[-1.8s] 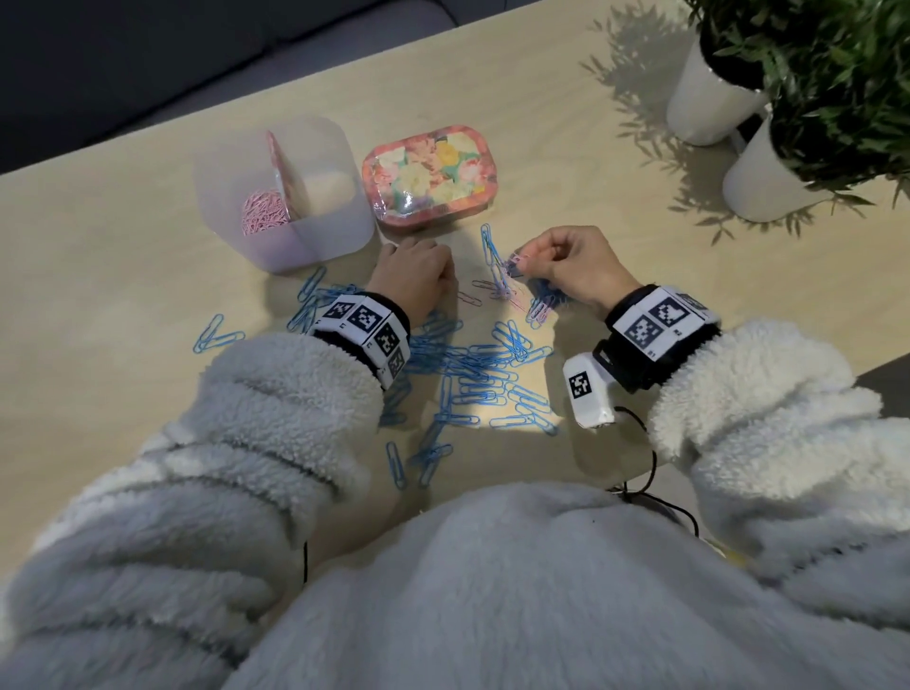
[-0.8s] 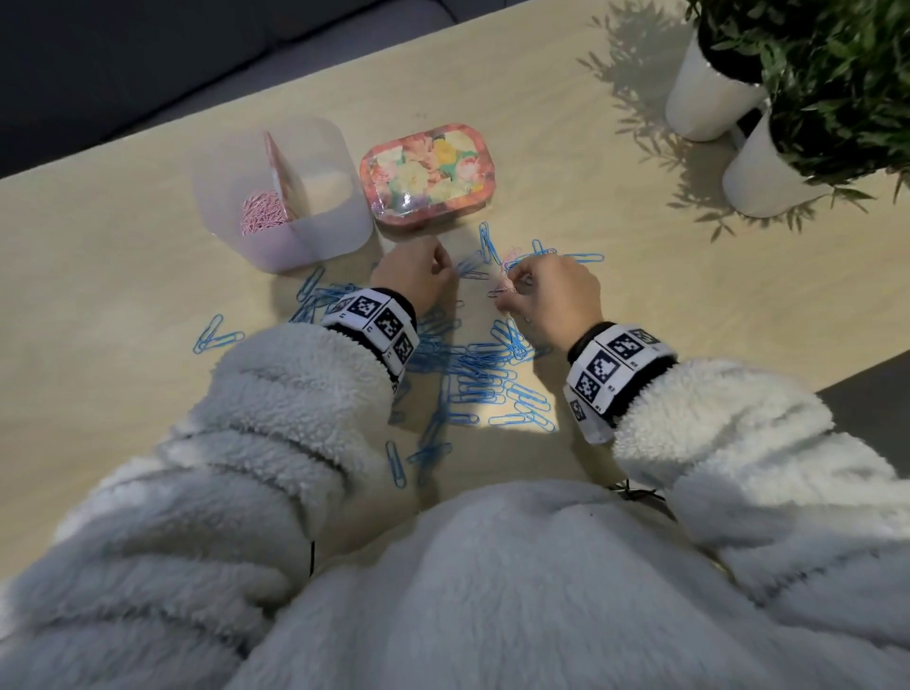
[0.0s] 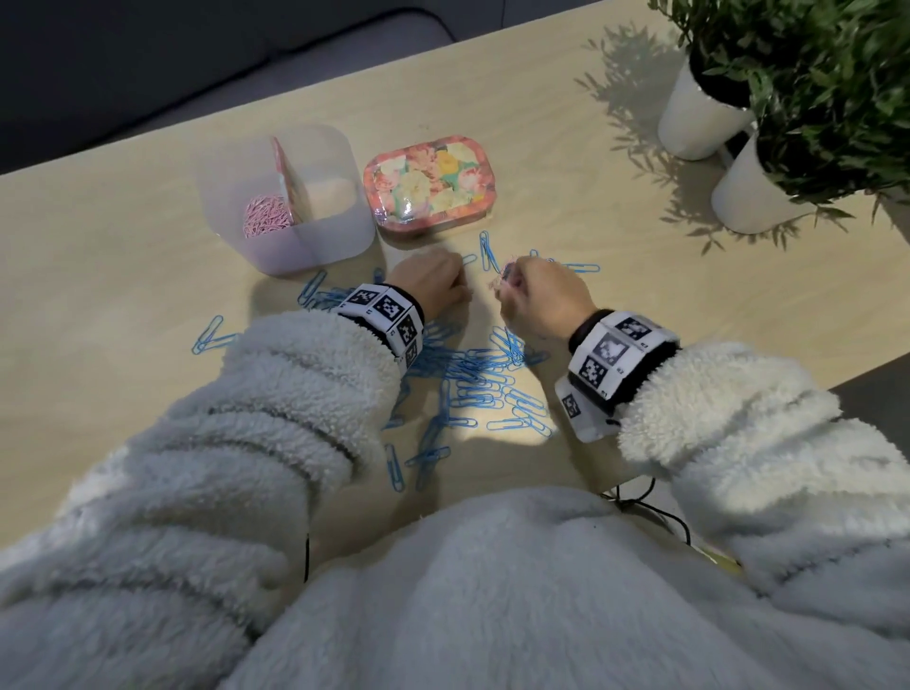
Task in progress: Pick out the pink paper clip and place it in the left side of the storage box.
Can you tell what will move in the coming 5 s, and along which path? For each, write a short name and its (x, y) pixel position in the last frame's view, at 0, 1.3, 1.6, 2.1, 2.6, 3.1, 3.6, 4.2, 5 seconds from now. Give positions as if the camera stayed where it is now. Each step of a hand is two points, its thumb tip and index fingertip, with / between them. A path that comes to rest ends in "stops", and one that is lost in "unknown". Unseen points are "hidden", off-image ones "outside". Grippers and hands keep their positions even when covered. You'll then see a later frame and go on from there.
small bunch of pink paper clips: hidden hidden hidden hidden (576, 319) (579, 311) (565, 296) (579, 291) hidden
left hand: (470, 289)/(454, 284) (252, 198)/(263, 203) (326, 211)/(334, 207) (490, 339)/(498, 335) (464, 289)/(470, 263) (497, 326)/(495, 320) (494, 293)/(499, 285) (484, 271)/(482, 267) (502, 275)/(493, 265)
right hand: (501, 286)/(511, 293) (426, 154)/(396, 153) (589, 268)/(583, 269) (525, 332)/(532, 334) (574, 327)/(579, 317) (586, 319)/(580, 317) (569, 310)/(558, 307) (578, 297)/(587, 298) (551, 295)/(550, 299)

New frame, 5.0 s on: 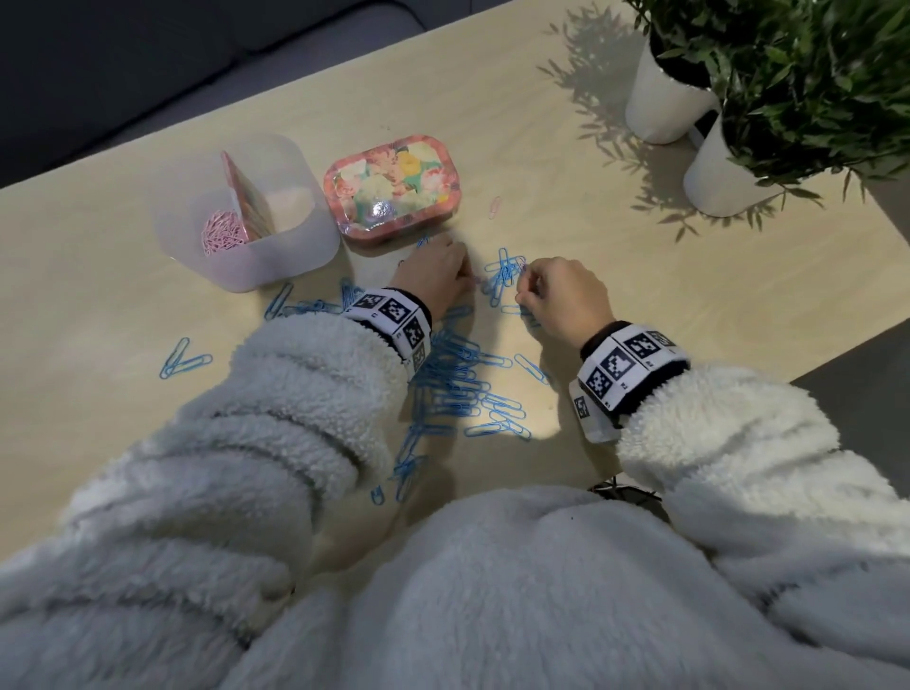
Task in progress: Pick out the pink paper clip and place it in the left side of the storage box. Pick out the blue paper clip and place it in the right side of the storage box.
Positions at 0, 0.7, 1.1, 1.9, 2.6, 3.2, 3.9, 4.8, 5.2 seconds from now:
small bunch of pink paper clips: hidden hidden (556, 261) (529, 249) hidden hidden hidden hidden hidden
pink paper clip: (495, 206) (495, 206) hidden hidden (127, 222) hidden hidden hidden hidden
bunch of blue paper clips: hidden hidden hidden hidden hidden hidden (298, 327) (310, 361) (296, 222)
left hand: (472, 276)/(463, 266) (445, 214)/(451, 233) (490, 161)/(473, 192) (450, 218)/(438, 240) (118, 198)/(130, 232) (142, 211)/(163, 215) (260, 348)/(254, 313) (293, 379)/(285, 357) (280, 365)/(278, 362)
right hand: (523, 294)/(524, 297) (520, 273)/(529, 274) (561, 274)/(568, 276) (523, 237)/(514, 231) (146, 166)/(145, 195) (444, 264)/(444, 274) (364, 287)/(353, 271) (340, 346)/(322, 340) (311, 228)/(306, 220)

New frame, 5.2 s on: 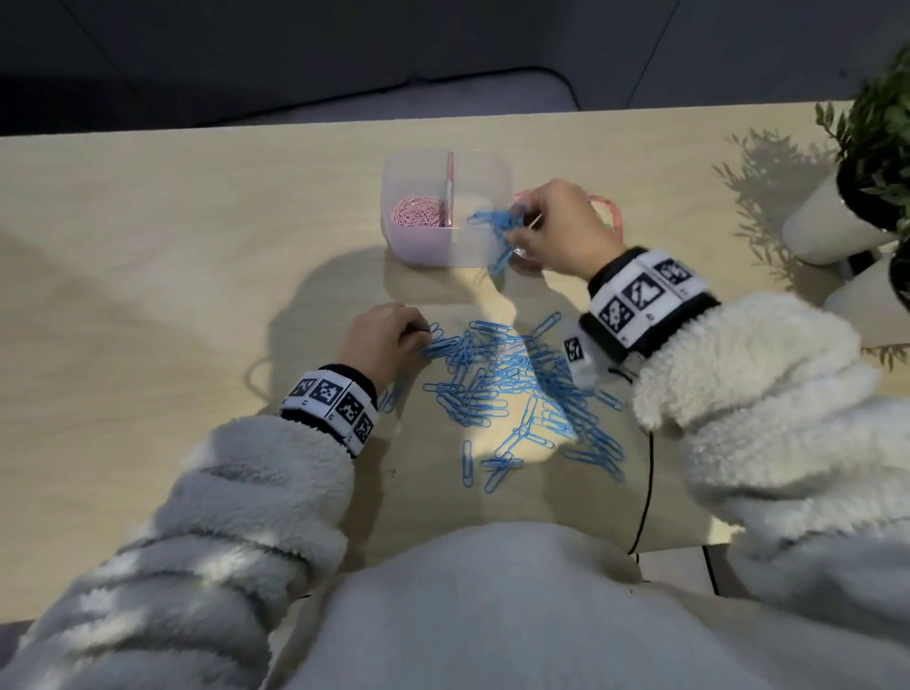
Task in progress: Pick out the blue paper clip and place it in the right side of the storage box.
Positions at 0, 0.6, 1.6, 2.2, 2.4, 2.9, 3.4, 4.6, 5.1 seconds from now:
bunch of blue paper clips: (499, 223) (476, 216) (476, 216) (476, 216) (476, 216) hidden hidden hidden hidden
bunch of blue paper clips: hidden hidden (377, 398) (400, 378) (399, 374) (419, 330) (504, 215) hidden hidden
bunch of blue paper clips: hidden hidden hidden hidden hidden hidden hidden (452, 358) (449, 279)
left hand: (428, 334)/(424, 332) (476, 187)/(466, 194) (369, 413)/(368, 392) (390, 381)/(389, 374) (390, 375)/(389, 369) (415, 339)/(416, 331) (501, 191)/(481, 191) (442, 366)/(446, 349) (452, 293)/(448, 280)
right hand: (511, 232)/(505, 225) (517, 186)/(495, 163) (390, 418)/(383, 374) (470, 403)/(464, 384) (461, 305)/(467, 312) (482, 188)/(482, 183) (544, 262)/(525, 259) (507, 275)/(500, 273) (509, 175)/(492, 183)

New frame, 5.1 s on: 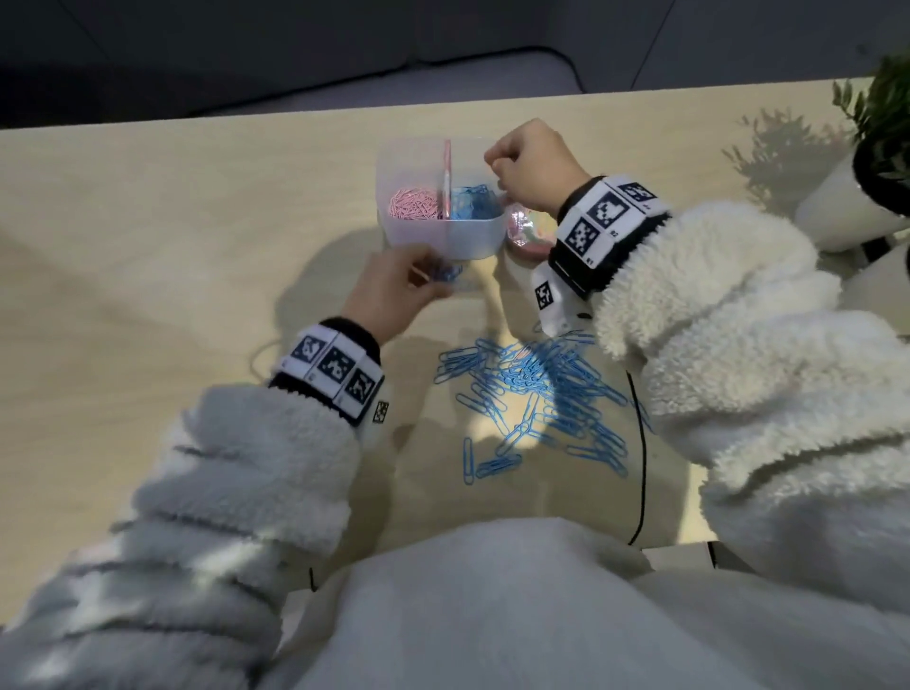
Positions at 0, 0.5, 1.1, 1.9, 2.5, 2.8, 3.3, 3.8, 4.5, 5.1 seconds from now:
bunch of blue paper clips: (446, 273) (485, 198) hidden hidden hidden hidden hidden hidden hidden hidden
bunch of blue paper clips: hidden hidden (498, 374) (484, 364) (510, 261) (492, 143) hidden hidden hidden hidden
small bunch of blue paper clips: hidden hidden (456, 363) (458, 359) (457, 356) (459, 359) (483, 195) hidden hidden hidden
bunch of blue paper clips: hidden hidden hidden hidden hidden hidden hidden (554, 372) (554, 372) (530, 360)
left hand: (451, 288)/(446, 274) (487, 203)/(481, 173) (451, 387)/(450, 357) (458, 371)/(461, 356) (442, 360)/(445, 350) (451, 353)/(444, 348) (473, 187)/(472, 173) (559, 334)/(543, 308) (505, 391)/(521, 337) (499, 359)/(503, 349)
right hand: (508, 164)/(491, 172) (555, 372)/(537, 369) (530, 359)/(527, 359) (474, 390)/(481, 361) (496, 275)/(493, 267) (475, 165)/(477, 162) (568, 219)/(546, 215) (662, 332)/(659, 321) (622, 323)/(618, 321) (543, 360)/(537, 352)

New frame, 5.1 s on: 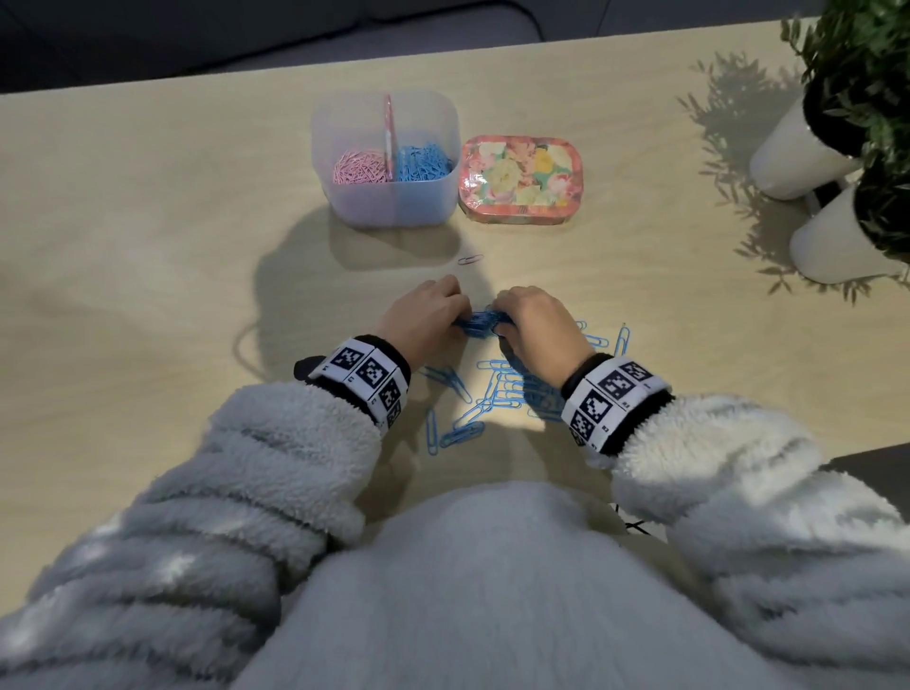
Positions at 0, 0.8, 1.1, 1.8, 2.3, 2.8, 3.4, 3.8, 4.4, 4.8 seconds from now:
bunch of blue paper clips: (481, 323) (428, 276) (421, 142) hidden hidden hidden hidden hidden hidden hidden
bunch of blue paper clips: hidden (531, 367) (531, 367) (531, 367) (491, 355) (463, 348) (463, 205) (405, 149) hidden hidden
left hand: (457, 326)/(462, 316) (413, 288)/(414, 283) (393, 144)/(396, 142) (450, 335)/(441, 313) (434, 363)/(433, 336) (442, 340)/(447, 321) (423, 337)/(427, 325) (414, 280)/(416, 272) (434, 147)/(421, 137) (399, 280)/(406, 271)
right hand: (502, 325)/(497, 317) (420, 101)/(441, 114) (553, 178)/(538, 193) (545, 329)/(539, 318) (506, 384)/(505, 330) (466, 367)/(465, 323) (478, 221)/(469, 212) (421, 138)/(431, 126) (538, 290)/(530, 302) (533, 420)/(534, 347)

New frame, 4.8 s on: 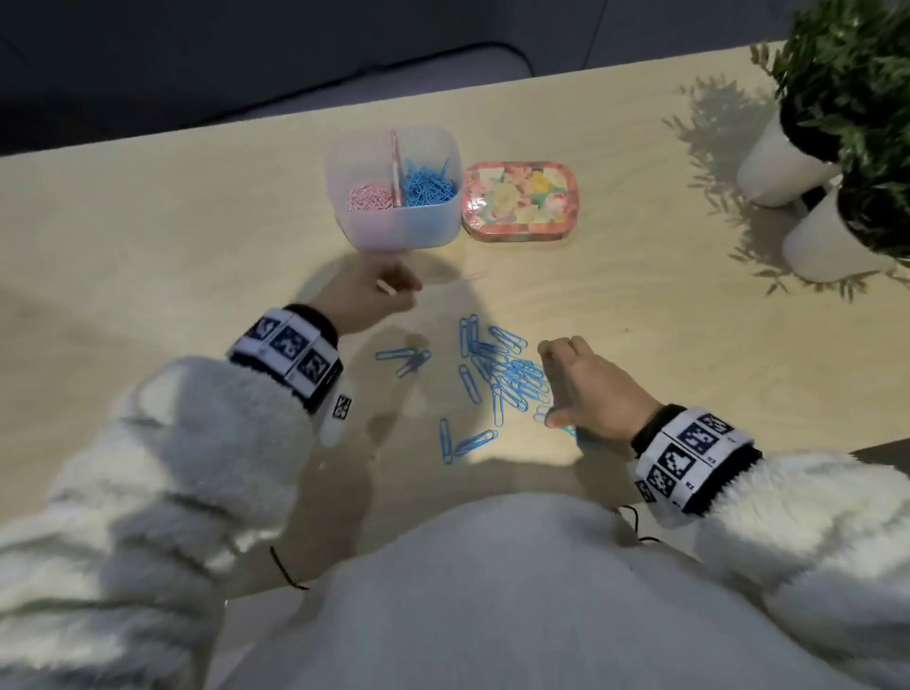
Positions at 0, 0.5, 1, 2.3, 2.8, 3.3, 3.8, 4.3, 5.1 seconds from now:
bunch of blue paper clips: (500, 364) (500, 364) (500, 364) (463, 216) (431, 181) hidden hidden hidden hidden
small bunch of blue paper clips: hidden hidden (436, 342) (430, 341) (421, 272) hidden hidden hidden hidden
bunch of blue paper clips: hidden hidden hidden (495, 366) (495, 366) (495, 366) (477, 364) (466, 367) (467, 345)
left hand: (410, 298)/(416, 288) (422, 364)/(425, 342) (430, 360)/(449, 316) (426, 353)/(430, 337) (422, 280)/(422, 270) (444, 185)/(446, 198) (472, 450)/(436, 359) (439, 414)/(437, 335) (439, 360)/(434, 354)
right hand: (545, 427)/(541, 357) (483, 324)/(492, 298) (556, 428)/(544, 356) (454, 191)/(464, 195) (448, 149)/(439, 145) (531, 357)/(531, 347) (485, 385)/(491, 348) (478, 414)/(490, 349) (490, 344)/(486, 340)

